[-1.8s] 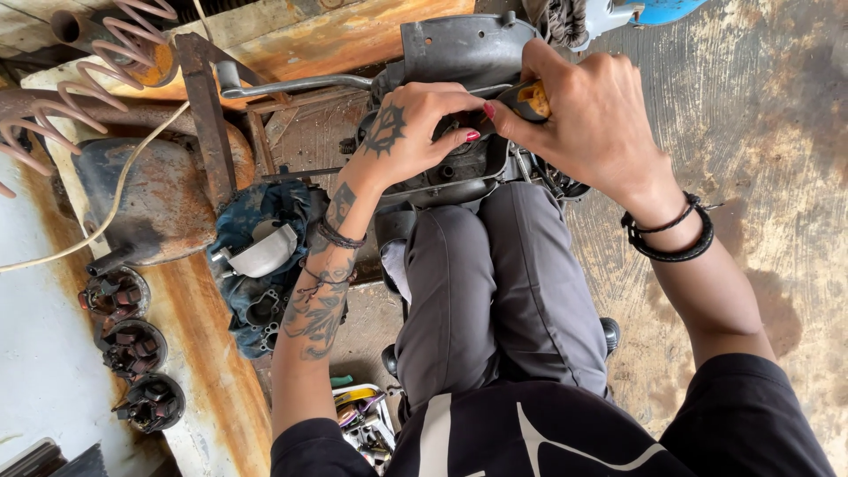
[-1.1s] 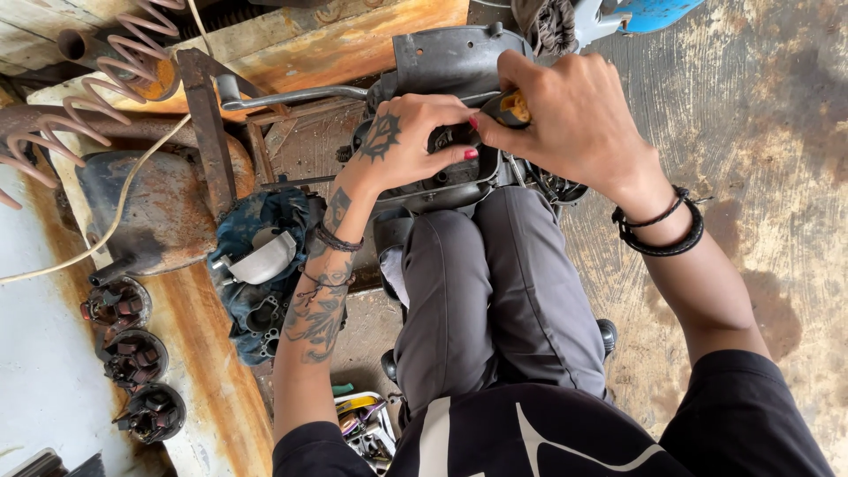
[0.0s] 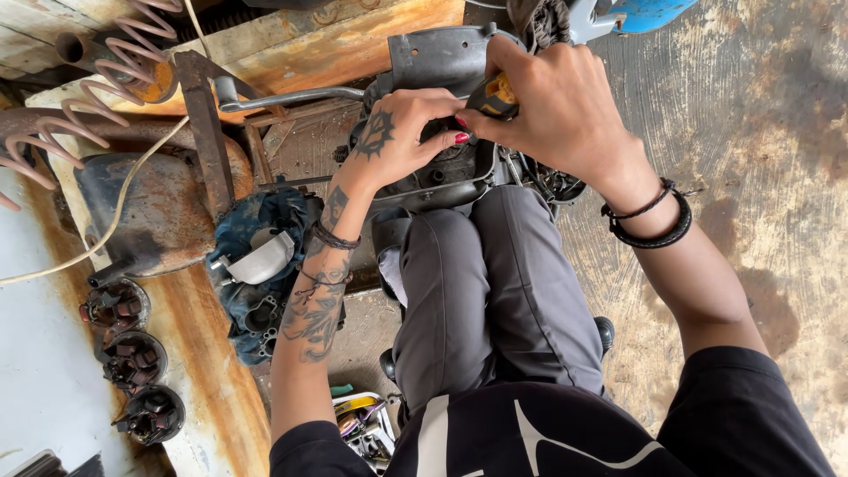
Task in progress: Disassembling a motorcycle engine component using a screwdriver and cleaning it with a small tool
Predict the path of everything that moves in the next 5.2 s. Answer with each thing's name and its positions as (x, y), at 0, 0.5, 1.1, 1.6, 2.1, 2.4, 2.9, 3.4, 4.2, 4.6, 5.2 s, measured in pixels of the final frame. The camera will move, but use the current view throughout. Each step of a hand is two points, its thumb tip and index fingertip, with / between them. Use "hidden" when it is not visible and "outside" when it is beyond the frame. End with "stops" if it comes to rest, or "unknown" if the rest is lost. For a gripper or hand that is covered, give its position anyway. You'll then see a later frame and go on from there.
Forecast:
yellow and black screwdriver: (492, 94) (492, 94) (489, 107) (496, 94) (484, 109) (478, 116) (487, 114) (498, 99) (494, 113) (496, 106) (502, 118)
right hand: (470, 109)/(505, 72) (463, 101)/(510, 67) (465, 115)/(502, 76) (466, 95)/(523, 78) (479, 123)/(492, 90) (497, 119)/(473, 94) (519, 128)/(491, 97) (502, 111)/(517, 90) (515, 119)/(521, 98) (499, 109)/(529, 90) (505, 142)/(511, 93)

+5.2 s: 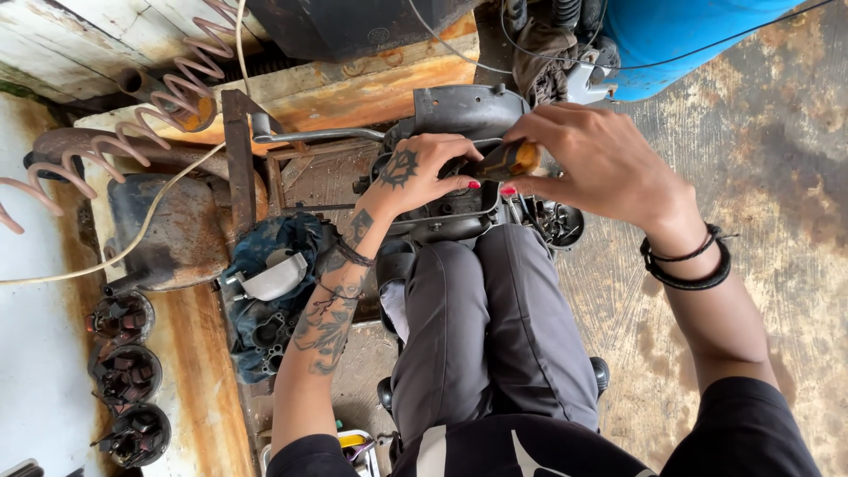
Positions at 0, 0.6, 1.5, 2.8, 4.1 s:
yellow and black screwdriver: (506, 160) (491, 160) (527, 152) (506, 155) (489, 165)
left hand: (469, 184)/(475, 160) (467, 180)/(477, 154) (425, 150)/(418, 120) (409, 202)/(386, 157) (412, 203)/(385, 157)
right hand: (509, 181)/(515, 139) (519, 174)/(493, 130) (544, 143)/(566, 132) (491, 157)/(524, 138) (504, 148)/(518, 123)

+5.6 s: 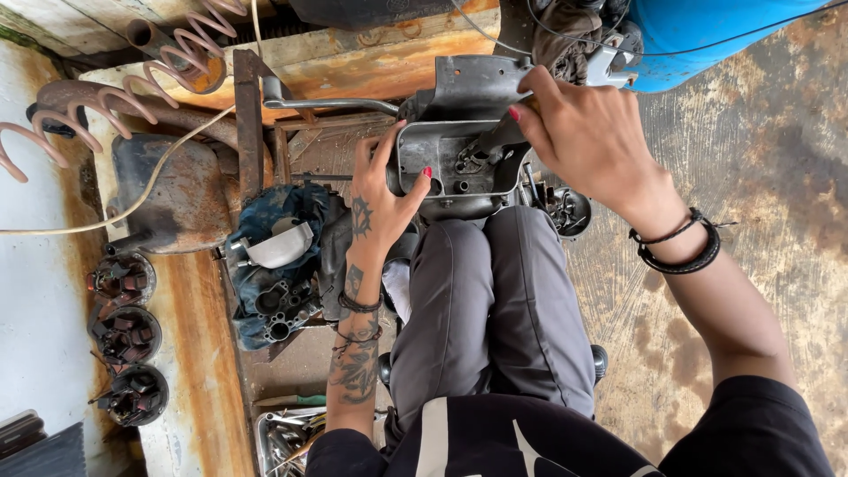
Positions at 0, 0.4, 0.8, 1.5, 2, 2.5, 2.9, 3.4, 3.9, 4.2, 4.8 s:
right hand: (525, 99)/(538, 92) (514, 105)/(535, 66) (513, 146)/(509, 82) (531, 134)/(517, 75) (529, 155)/(487, 105) (523, 119)/(530, 67) (523, 97)/(516, 79) (530, 118)/(524, 65) (515, 106)/(503, 91) (524, 96)/(541, 67) (527, 142)/(504, 91)

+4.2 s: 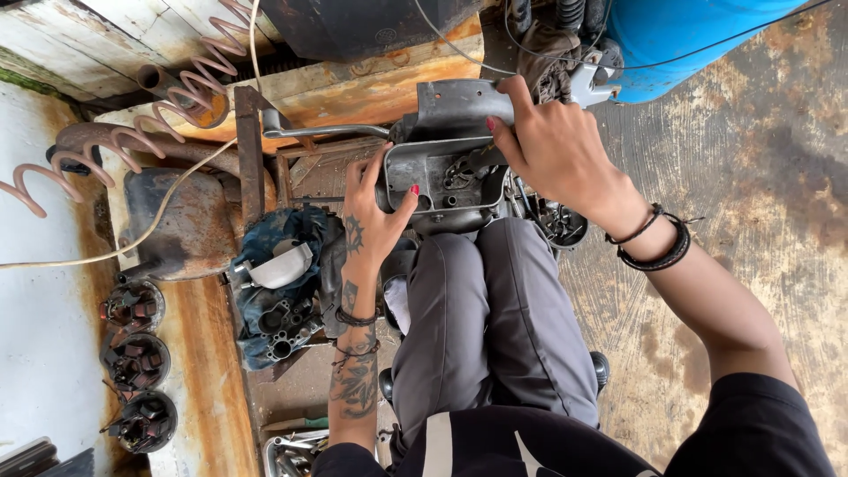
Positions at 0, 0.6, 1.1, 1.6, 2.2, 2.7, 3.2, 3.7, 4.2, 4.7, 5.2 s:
yellow and black screwdriver: (490, 152) (494, 138) (490, 151) (497, 140) (499, 146) (488, 148) (487, 146) (478, 159) (486, 147) (485, 150) (457, 135)
left hand: (413, 191)/(391, 146) (415, 191)/(390, 146) (413, 191)/(389, 146) (413, 192)/(390, 148) (414, 192)/(391, 147) (412, 192)/(391, 147) (413, 192)/(390, 148) (412, 187)/(390, 144) (412, 187)/(389, 145) (476, 172)/(468, 109) (460, 155)/(448, 122)
right hand: (502, 113)/(516, 86) (507, 155)/(482, 109) (504, 115)/(518, 82) (511, 152)/(493, 94) (503, 134)/(481, 115) (493, 146)/(485, 96) (513, 159)/(472, 133) (488, 136)/(474, 91) (504, 160)/(475, 116) (500, 168)/(474, 132) (497, 132)/(494, 127)

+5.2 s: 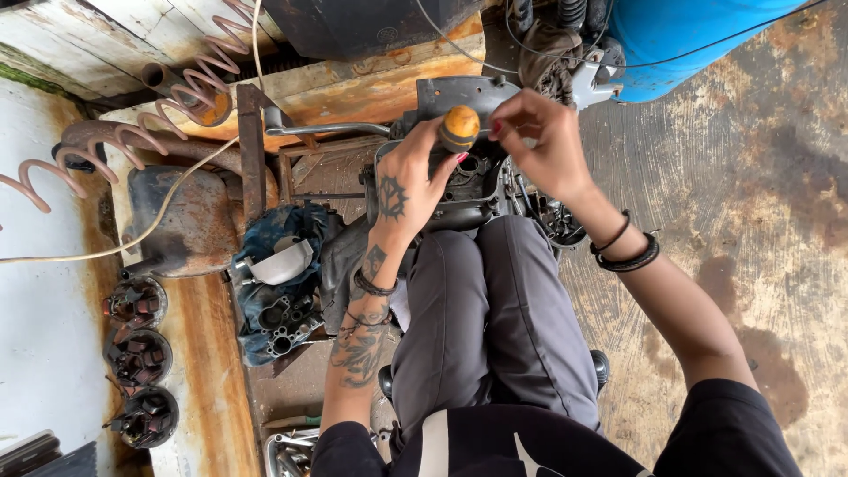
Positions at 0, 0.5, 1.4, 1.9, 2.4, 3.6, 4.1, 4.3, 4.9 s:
yellow and black screwdriver: (457, 133) (375, 162) (346, 156) (325, 154) (329, 158) (446, 180) (578, 164) (558, 173) (536, 187)
grey metal carburetor box: (453, 183) (453, 183) (453, 183) (453, 183) (453, 183) (453, 183) (453, 183) (453, 183) (449, 163)
left hand: (461, 153)/(449, 119) (407, 174)/(381, 141) (358, 159)/(357, 140) (351, 150)/(331, 141) (353, 161)/(347, 142) (479, 203)/(452, 180) (447, 205)/(432, 116) (442, 197)/(428, 112) (449, 200)/(447, 110)
right hand: (498, 130)/(494, 125) (466, 169)/(469, 167) (480, 168)/(479, 158) (609, 214)/(609, 219) (581, 230)/(580, 237) (456, 212)/(470, 189) (555, 176)/(568, 166) (538, 183)/(554, 177) (522, 197)/(539, 175)

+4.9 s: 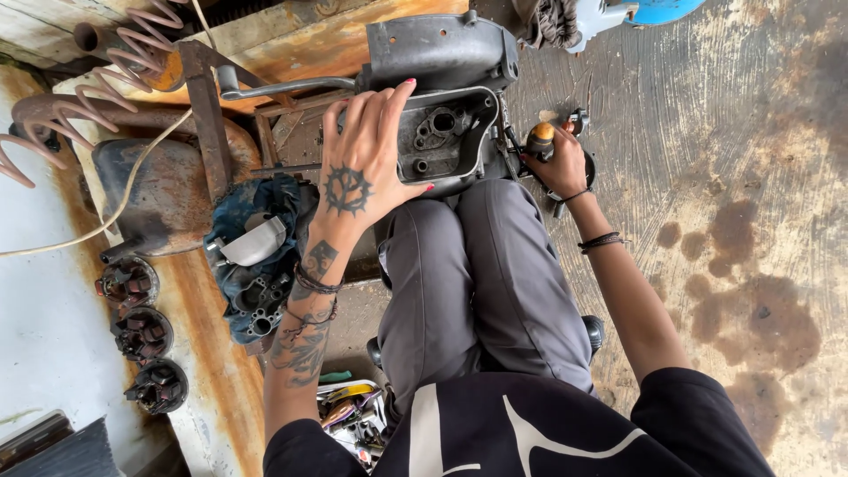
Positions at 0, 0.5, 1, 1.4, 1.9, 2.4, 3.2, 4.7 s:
grey metal carburetor box: (421, 139) (427, 167) (378, 312) (209, 403) (136, 411) (300, 314) (413, 273) (442, 325)
thin red scraping tool: hidden hidden hidden hidden hidden hidden (635, 216) (504, 330)
left hand: (428, 178)/(410, 79) (441, 194)/(386, 139) (339, 352)/(203, 252) (343, 250)/(316, 251) (250, 258)/(246, 254) (307, 257)/(341, 233) (360, 274)/(405, 251) (400, 318)/(440, 275)
right hand: (524, 156)/(543, 129) (534, 159)/(556, 133) (584, 179)/(599, 162) (548, 190)/(552, 181) (558, 163)/(565, 134) (541, 162)/(546, 150) (683, 225)/(676, 212) (513, 334)/(507, 319)

